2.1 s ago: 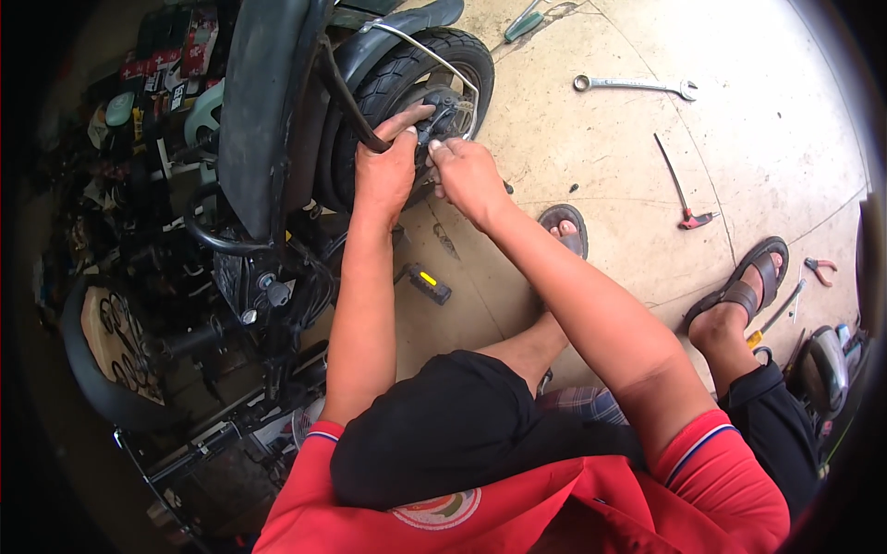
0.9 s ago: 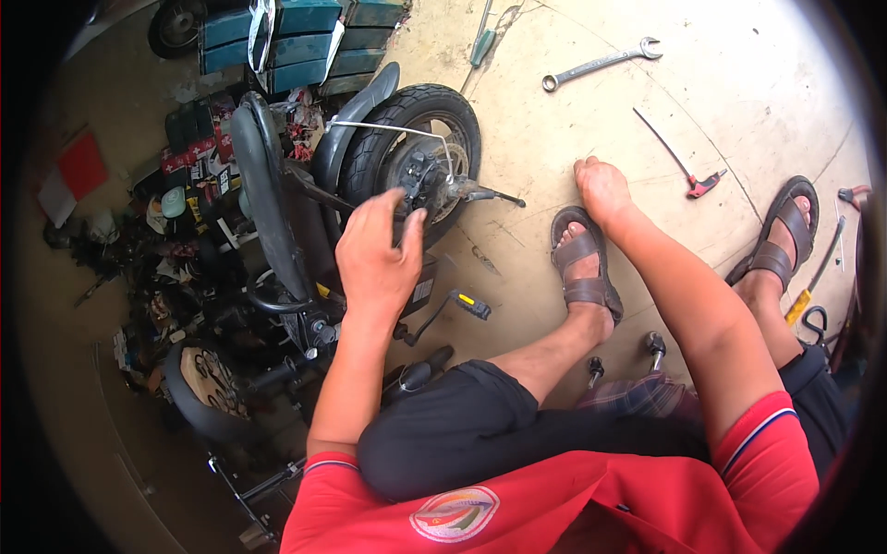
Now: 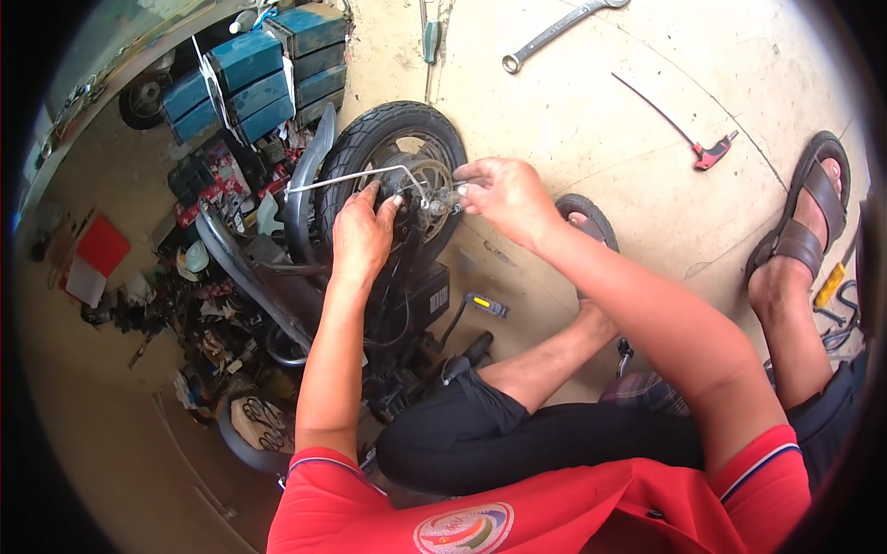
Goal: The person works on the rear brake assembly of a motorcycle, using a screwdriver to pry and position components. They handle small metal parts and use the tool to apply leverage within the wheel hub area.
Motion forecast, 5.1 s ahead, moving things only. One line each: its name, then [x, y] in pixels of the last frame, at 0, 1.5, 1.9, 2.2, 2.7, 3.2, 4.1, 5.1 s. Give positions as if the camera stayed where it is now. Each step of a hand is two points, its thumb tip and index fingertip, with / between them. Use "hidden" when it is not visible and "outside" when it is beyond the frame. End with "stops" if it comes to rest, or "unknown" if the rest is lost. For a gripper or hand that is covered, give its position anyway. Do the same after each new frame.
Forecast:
left hand: [395, 199]/[374, 181] [393, 210]/[391, 182] [395, 208]/[394, 182] [383, 201]/[374, 173] [406, 201]/[391, 175] [404, 178]/[397, 164] [410, 164]/[391, 169] [418, 166]/[394, 172]
right hand: [467, 191]/[461, 181] [446, 186]/[442, 186] [448, 171]/[441, 174] [449, 170]/[441, 172] [439, 167]/[431, 168] [442, 158]/[431, 159] [435, 171]/[429, 167] [426, 207]/[427, 198]

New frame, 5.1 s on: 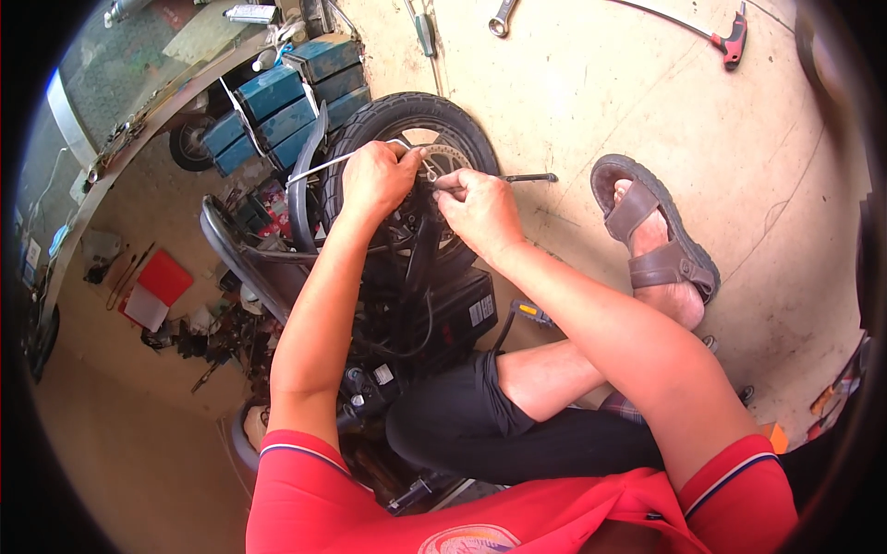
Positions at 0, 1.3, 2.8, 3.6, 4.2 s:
right hand: [443, 194]/[444, 185] [437, 189]/[436, 179] [436, 175]/[441, 185] [438, 179]/[452, 187] [443, 180]/[457, 196]

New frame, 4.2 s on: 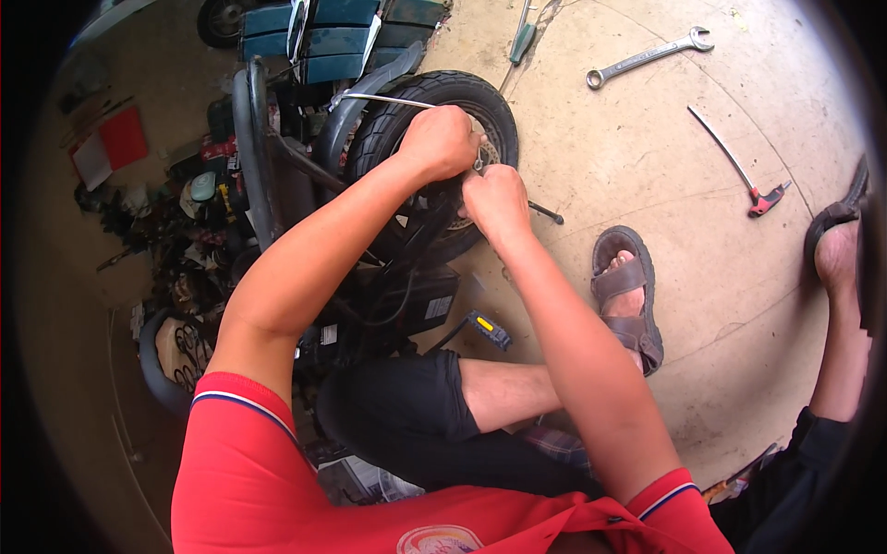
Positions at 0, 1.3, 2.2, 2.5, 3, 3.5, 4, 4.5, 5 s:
red T-handle hex key: [739, 169] [745, 188] [550, 207] [550, 208] [547, 205] [544, 201] [548, 187] [557, 197] [553, 196]
left hand: [480, 140]/[458, 144] [488, 136]/[472, 130] [487, 138]/[470, 135] [486, 139]/[470, 136] [481, 140]/[467, 135] [483, 145]/[466, 138] [472, 141]/[478, 134] [480, 126]/[483, 127] [468, 131]/[468, 129]
right hand: [473, 174]/[474, 194] [764, 208]/[789, 215] [584, 235]/[601, 222] [583, 236]/[600, 222] [581, 237]/[596, 223] [575, 208]/[602, 170] [580, 209]/[597, 178] [596, 228]/[580, 210] [599, 214]/[593, 200]

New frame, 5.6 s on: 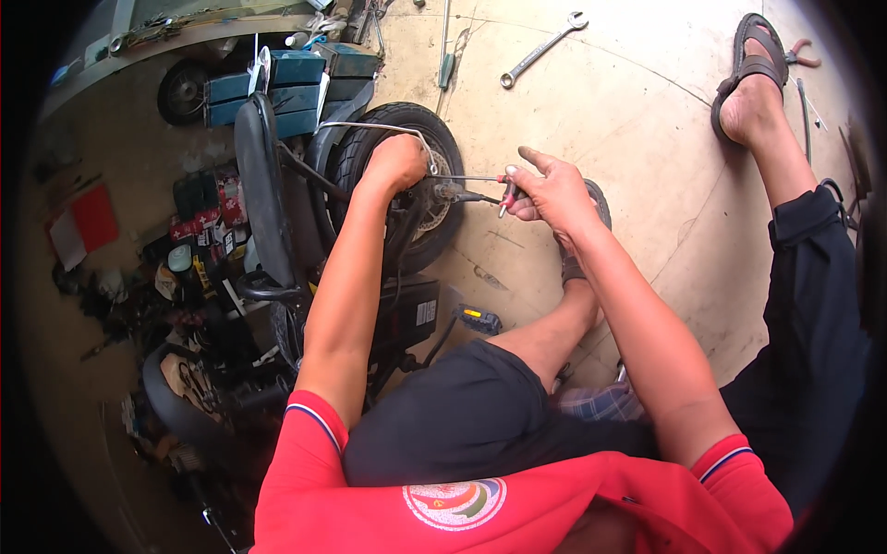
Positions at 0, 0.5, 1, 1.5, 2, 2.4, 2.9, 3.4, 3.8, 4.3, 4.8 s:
red T-handle hex key: [485, 177] [496, 185] [501, 186] [498, 188] [491, 192] stops
right hand: [518, 166]/[513, 160] [529, 197]/[529, 173] [534, 202]/[537, 185] [532, 193]/[528, 181] [521, 183]/[540, 162] [522, 200]/[523, 180] [526, 202]/[523, 178] [521, 207]/[528, 174] [529, 187]/[519, 197] [529, 192]/[531, 170] [529, 206]/[525, 180]

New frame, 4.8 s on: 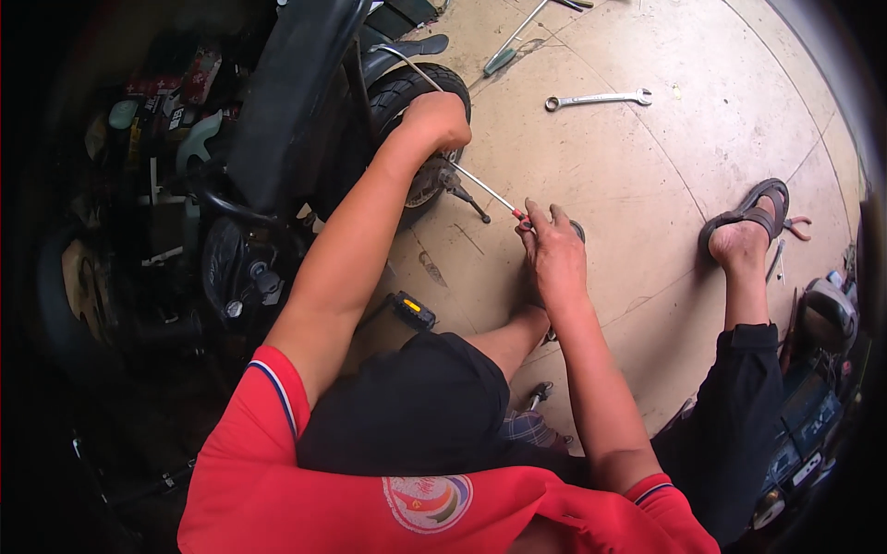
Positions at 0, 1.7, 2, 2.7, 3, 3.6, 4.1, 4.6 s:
right hand: [530, 225]/[538, 201] [528, 215]/[534, 203] [535, 211]/[526, 211] [527, 219]/[518, 223] [513, 230]/[524, 212] [530, 215]/[533, 209] [528, 214]/[510, 215] [530, 222]/[539, 200]

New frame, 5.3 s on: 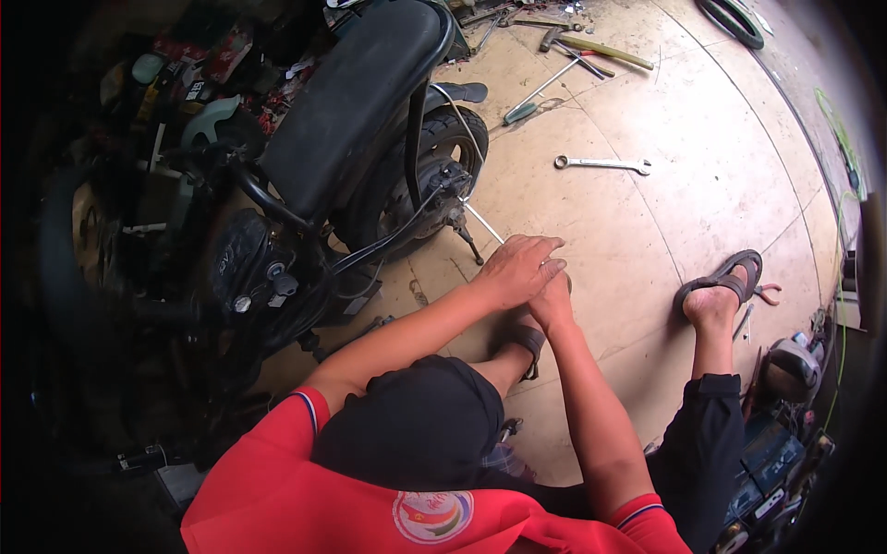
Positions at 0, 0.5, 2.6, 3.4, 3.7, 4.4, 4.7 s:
left hand: [560, 267]/[558, 242] [560, 261]/[546, 259] [468, 211]/[479, 213] [471, 205]/[482, 208] stops
right hand: [518, 267]/[525, 255] [522, 252]/[519, 255] [536, 252]/[527, 254] [539, 253]/[538, 252] [548, 252]/[532, 261] [542, 253]/[524, 263] [517, 283]/[532, 254]

